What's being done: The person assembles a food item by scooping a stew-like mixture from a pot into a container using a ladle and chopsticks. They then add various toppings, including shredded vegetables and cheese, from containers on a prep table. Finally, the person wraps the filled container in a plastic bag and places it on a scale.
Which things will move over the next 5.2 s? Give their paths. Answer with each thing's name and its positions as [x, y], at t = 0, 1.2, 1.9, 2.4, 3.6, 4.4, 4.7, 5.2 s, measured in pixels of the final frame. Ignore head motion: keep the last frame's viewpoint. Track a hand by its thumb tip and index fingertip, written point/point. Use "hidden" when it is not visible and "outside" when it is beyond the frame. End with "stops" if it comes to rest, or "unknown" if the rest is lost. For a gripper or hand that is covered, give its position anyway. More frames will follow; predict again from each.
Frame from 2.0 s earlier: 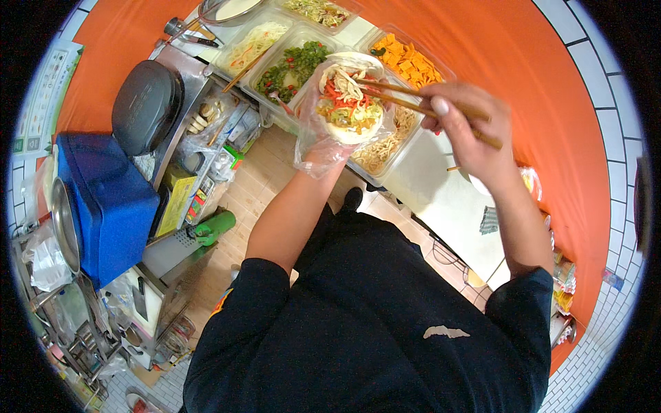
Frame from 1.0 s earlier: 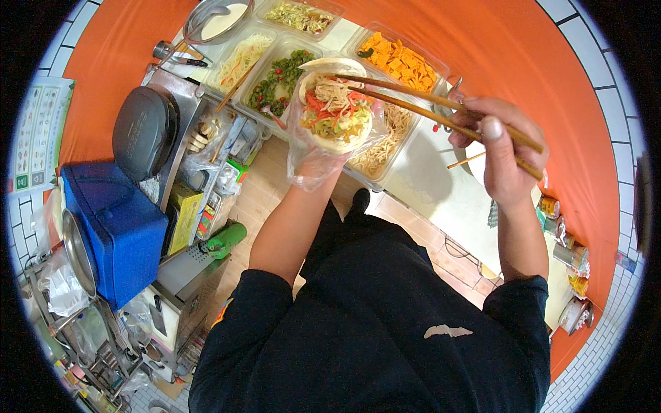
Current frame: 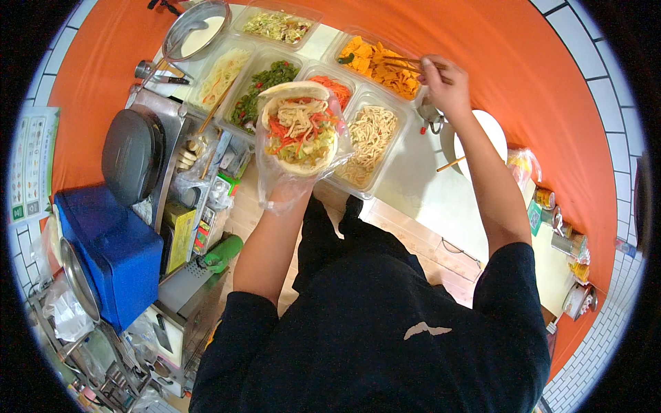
stuffed flatbread sandwich: [299, 128] [271, 130] [207, 249] [203, 284] [135, 309] [106, 312] [98, 300] [95, 290]
clear plastic wrapper bag: [284, 181] [272, 190] [218, 285] [213, 306] [141, 340] [119, 320] [104, 321] [92, 310]
pair of long wooden chopsticks: [413, 64] [418, 107] [299, 157] [299, 157] hidden hidden hidden hidden
orange ridged crisps: [386, 62] [266, 116] [201, 239] [199, 275] [126, 304] [98, 307] [91, 296] [84, 287]
left hand: [253, 110]/[304, 84] [229, 127]/[275, 88] [178, 250]/[197, 216] [178, 286]/[181, 258] [131, 323]/[120, 296] [105, 325]/[91, 303] [96, 314]/[84, 291] [96, 306]/[82, 284]
right hand: [426, 62]/[423, 63] [484, 123]/[465, 109] [270, 196]/[269, 203] [175, 244]/[168, 239] [154, 365]/[141, 367] [85, 260]/[84, 255] [59, 299]/[53, 294] [89, 330]/[86, 324]

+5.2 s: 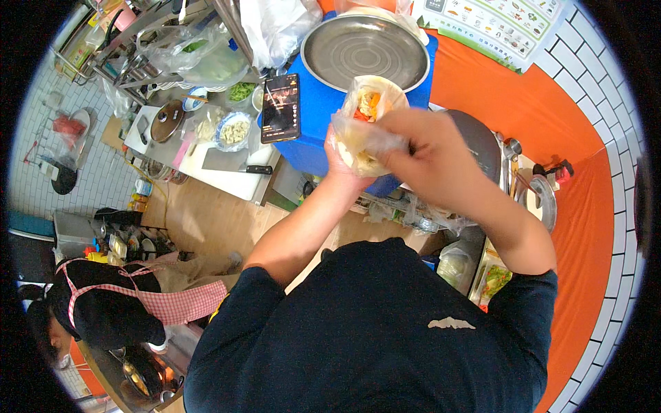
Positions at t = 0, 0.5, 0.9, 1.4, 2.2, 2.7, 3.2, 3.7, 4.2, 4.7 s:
stuffed flatbread sandwich: [367, 124] [376, 113] [385, 125] [379, 128] [380, 137] [379, 140] [382, 135] [378, 129] [397, 122] [397, 122]
clear plastic wrapper bag: [365, 134] [379, 105] [387, 117] [387, 120] [386, 130] [384, 136] [385, 130] [383, 128] [399, 119] [399, 120]
orange ridged crisps: [371, 101] [388, 101] [390, 114] [385, 116] [390, 129] [388, 128] [392, 129] hidden hidden hidden
left hand: [336, 114]/[371, 95] [348, 101]/[364, 102] [361, 104]/[367, 82] [379, 75]/[382, 83] [404, 97]/[404, 101] [393, 105]/[399, 97] [371, 146]/[367, 138] [383, 170]/[377, 166] [400, 165]/[404, 153] [399, 174]/[391, 162]
right hand: [377, 157]/[376, 140] [401, 71]/[402, 76] [409, 94]/[412, 99] [434, 103]/[426, 88] [412, 98]/[409, 92] [393, 78]/[391, 100] [389, 86]/[391, 96] [402, 78]/[405, 89] [414, 63]/[415, 60] [373, 28]/[377, 28]

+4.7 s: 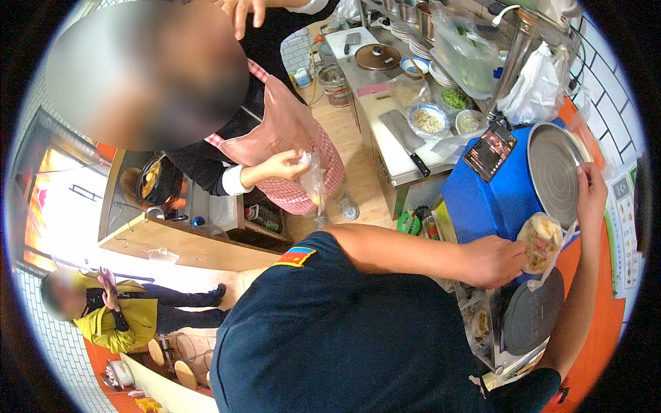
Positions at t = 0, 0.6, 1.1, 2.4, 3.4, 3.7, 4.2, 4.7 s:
left hand: [512, 275]/[516, 263] [482, 268]/[488, 261] [462, 261]/[468, 252] [452, 255]/[456, 248] [452, 259]/[454, 251] [453, 259]/[455, 252] [454, 259]/[457, 251] [470, 243]/[473, 232]
right hand: [581, 168]/[582, 170] [572, 147]/[573, 149] [544, 115]/[544, 117] [534, 113]/[537, 115] [534, 117]/[541, 121] [535, 120]/[543, 124] [521, 104]/[527, 109] [521, 89]/[525, 91]

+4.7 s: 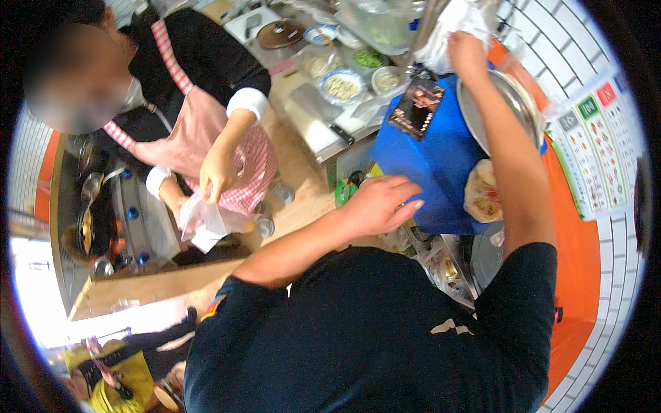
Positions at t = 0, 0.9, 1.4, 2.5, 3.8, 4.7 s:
stuffed flatbread sandwich: [484, 192] [484, 192] [484, 192] [484, 192] [484, 192] [566, 234]
clear plastic wrapper bag: [484, 194] [484, 194] [484, 194] [484, 194] [484, 194] [573, 237]
clear plastic carrier bag: hidden [485, 214] [484, 234] [473, 237] [488, 143] [470, 183]
left hand: [418, 206]/[418, 194] [499, 183]/[500, 179] [512, 189]/[515, 180] [469, 250]/[456, 246] [494, 165]/[496, 167] [476, 146]/[474, 133]
right hand: [448, 39]/[452, 41] [518, 207]/[518, 195] [502, 218]/[494, 224] [475, 234]/[468, 241] [519, 203]/[501, 199] [578, 253]/[566, 213]

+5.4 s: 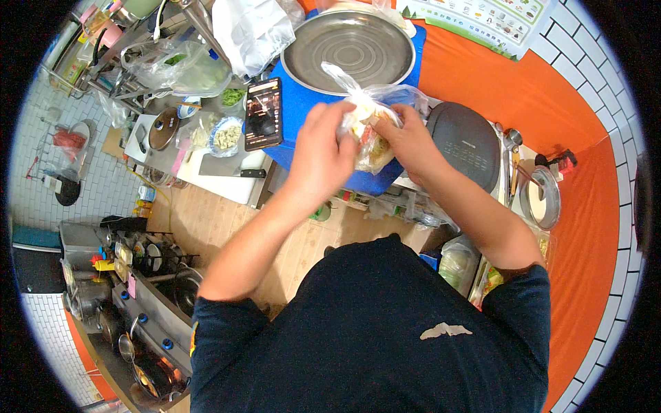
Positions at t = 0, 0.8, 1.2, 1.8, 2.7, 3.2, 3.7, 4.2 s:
stuffed flatbread sandwich: [371, 139] [374, 132] [396, 123] [413, 100] [167, 218] [243, 308] [267, 399] hidden
clear plastic wrapper bag: [369, 126] [378, 119] [424, 104] [442, 70] [165, 218] [242, 308] [264, 412] hidden
clear plastic carrier bag: [380, 139] [377, 125] [389, 122] [393, 103] [157, 215] [237, 310] [266, 397] outside
plastic bag of pale flatbread: [359, 7] [359, 7] [359, 7] [359, 7] outside outside [212, 154] [248, 400]
left hand: [340, 131]/[344, 107] [341, 144]/[340, 141] [351, 135]/[344, 122] [319, 83]/[358, 51] [111, 250]/[132, 219] [180, 349]/[184, 325] [236, 412]/[227, 391] outside
right hand: [371, 122]/[386, 111] [427, 93]/[418, 90] [433, 106]/[427, 72] [399, 18]/[405, 3] outside outside [106, 73]/[91, 51] outside/[185, 408]

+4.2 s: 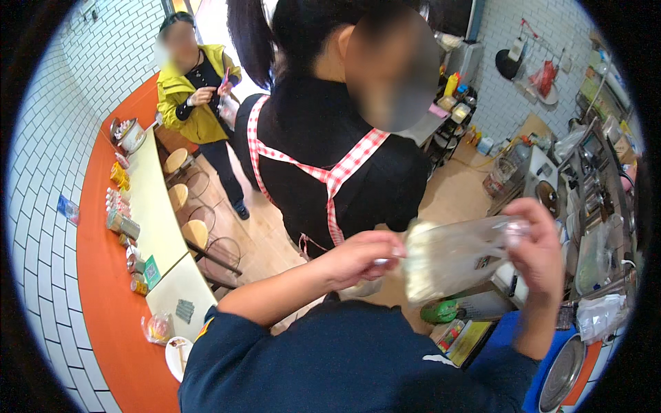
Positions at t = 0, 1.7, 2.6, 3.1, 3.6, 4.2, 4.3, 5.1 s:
clear plastic carrier bag: [362, 286] [212, 191] hidden hidden hidden hidden hidden hidden
plastic bag of pale flatbread: [454, 258] [225, 189] hidden hidden hidden hidden hidden hidden
cleaver with black handle: [523, 261] [523, 261] [523, 261] [523, 261] [523, 261] [516, 259] [521, 254] [549, 274]
left hand: [399, 254]/[407, 256] [191, 172]/[199, 165] [323, 223]/[325, 220] [520, 310]/[514, 318] [517, 260]/[516, 262] [497, 284]/[498, 285] [499, 275]/[500, 276] [529, 290]/[524, 292]
right hand: [508, 242]/[508, 213] [213, 161]/[212, 158] [397, 285]/[398, 290] [544, 375]/[546, 377] [514, 337]/[521, 335] [503, 345]/[505, 344] [505, 348]/[509, 348] outside

